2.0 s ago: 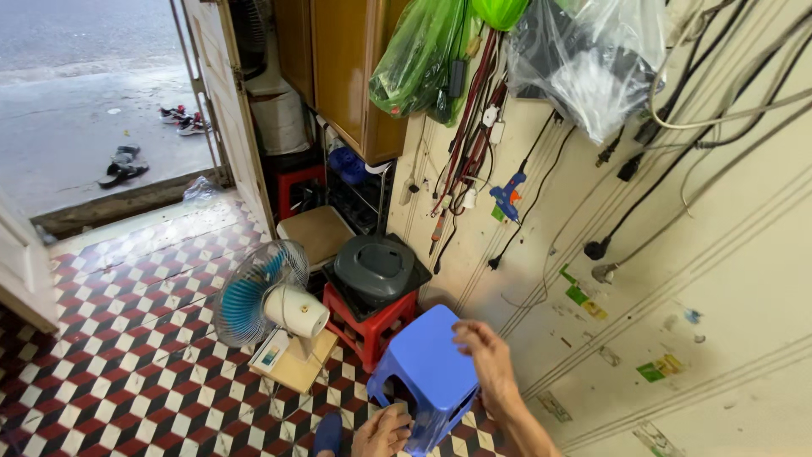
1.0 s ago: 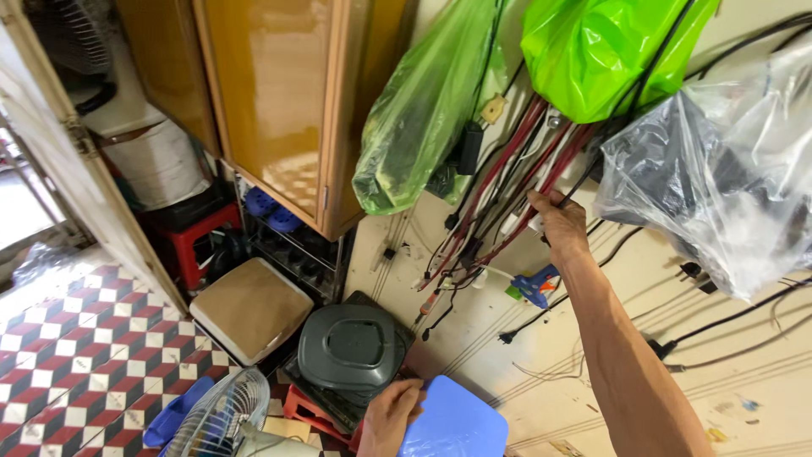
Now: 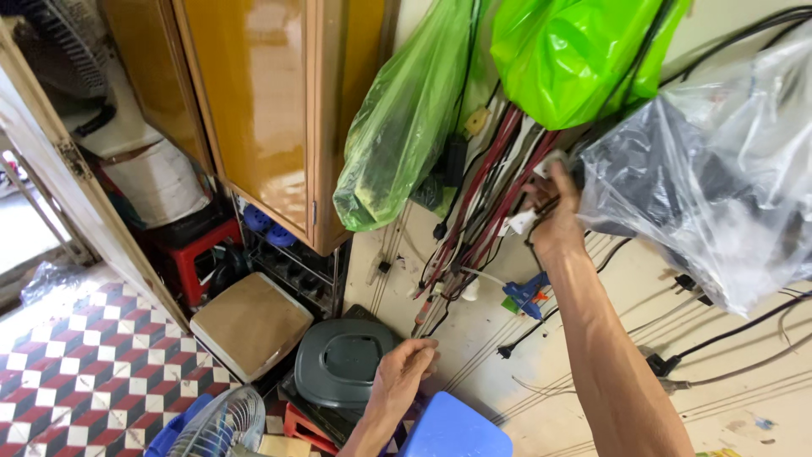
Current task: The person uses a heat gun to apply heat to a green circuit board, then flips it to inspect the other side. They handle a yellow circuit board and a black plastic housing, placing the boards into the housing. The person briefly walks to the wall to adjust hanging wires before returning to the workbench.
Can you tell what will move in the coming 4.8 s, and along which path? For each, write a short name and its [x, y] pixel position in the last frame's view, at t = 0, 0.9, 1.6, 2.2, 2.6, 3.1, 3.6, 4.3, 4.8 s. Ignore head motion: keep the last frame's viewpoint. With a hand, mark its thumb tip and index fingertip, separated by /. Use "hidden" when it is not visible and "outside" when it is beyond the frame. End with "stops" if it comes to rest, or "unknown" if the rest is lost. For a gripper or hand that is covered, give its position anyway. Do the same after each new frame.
translucent green plastic bag: [396, 137] [396, 137] [396, 137] [396, 137] [396, 137] [396, 137] [396, 137] [396, 137] [423, 114]
bunch of red and black cables: [527, 184] [592, 208] [608, 251] [601, 258] [601, 198] stops
bunch of red, black and white cables: [480, 178] [493, 191] [459, 209] [443, 213] [466, 216] [536, 192] stops
clear plastic bag with dark items: [704, 178] [704, 178] [704, 178] [704, 178] [704, 178] [704, 178] [763, 148] [771, 192] [771, 192]
left hand: [429, 350]/[435, 345] [514, 188]/[508, 171] [479, 206]/[468, 206] [464, 198]/[452, 196] [459, 220]/[446, 182] [610, 236]/[597, 218] [618, 189]/[686, 206] [557, 238]/[554, 236] [389, 212]/[343, 176]
right hand: [554, 166]/[550, 167] [569, 220]/[572, 210] [587, 234]/[586, 226] [588, 232]/[583, 220] [575, 242]/[581, 232] [654, 232]/[626, 229] [674, 280]/[671, 259] [571, 356]/[569, 342] [514, 365]/[505, 352]

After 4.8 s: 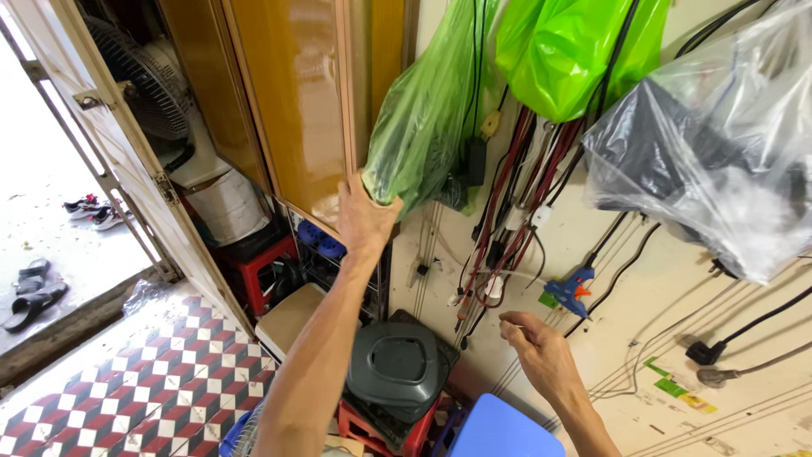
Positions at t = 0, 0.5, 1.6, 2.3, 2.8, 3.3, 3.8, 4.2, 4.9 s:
translucent green plastic bag: [425, 121] [393, 120] [431, 175] [411, 185] [411, 185] [411, 185] hidden hidden hidden
left hand: [399, 201]/[362, 174] [343, 181]/[312, 136] [437, 230]/[425, 199] outside outside outside outside outside unknown
right hand: [508, 327]/[505, 320] [486, 350]/[484, 345] [500, 389]/[498, 384] outside outside outside outside outside unknown

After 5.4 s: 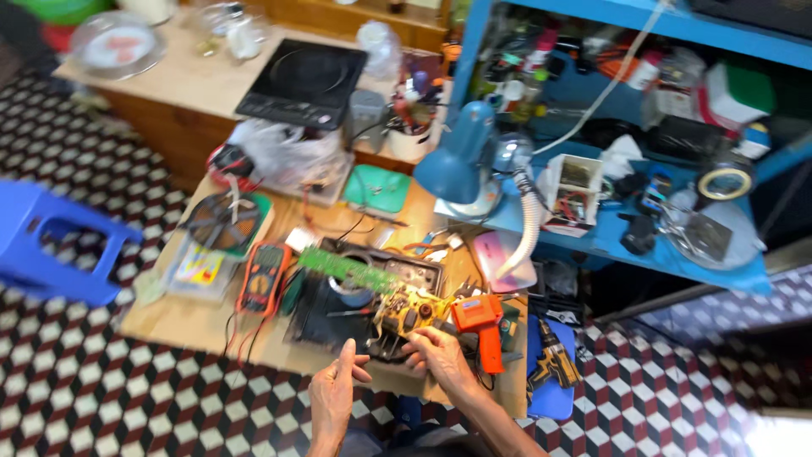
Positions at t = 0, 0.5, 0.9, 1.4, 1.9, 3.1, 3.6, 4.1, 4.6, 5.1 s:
long green circuit board: [349, 270] [349, 270] [365, 266] [373, 261] [358, 276] [352, 281] [339, 297] [340, 295] [364, 276] [366, 269]
left hand: [348, 347]/[364, 379] [344, 259]/[344, 236] [345, 258]/[360, 223] [350, 241]/[366, 215] [342, 249]/[354, 226] [353, 244]/[358, 247] [346, 241]/[350, 258] [352, 239]/[355, 253] [350, 253]/[358, 233] [350, 231]/[351, 229]
right hand: [415, 335]/[408, 339] [407, 303]/[400, 304] [397, 305]/[392, 304] [397, 298]/[391, 298] [385, 306]/[381, 305] [384, 282]/[378, 283] [396, 266]/[392, 267] [395, 272]/[390, 273] [396, 274]/[392, 275] [401, 276]/[390, 285]

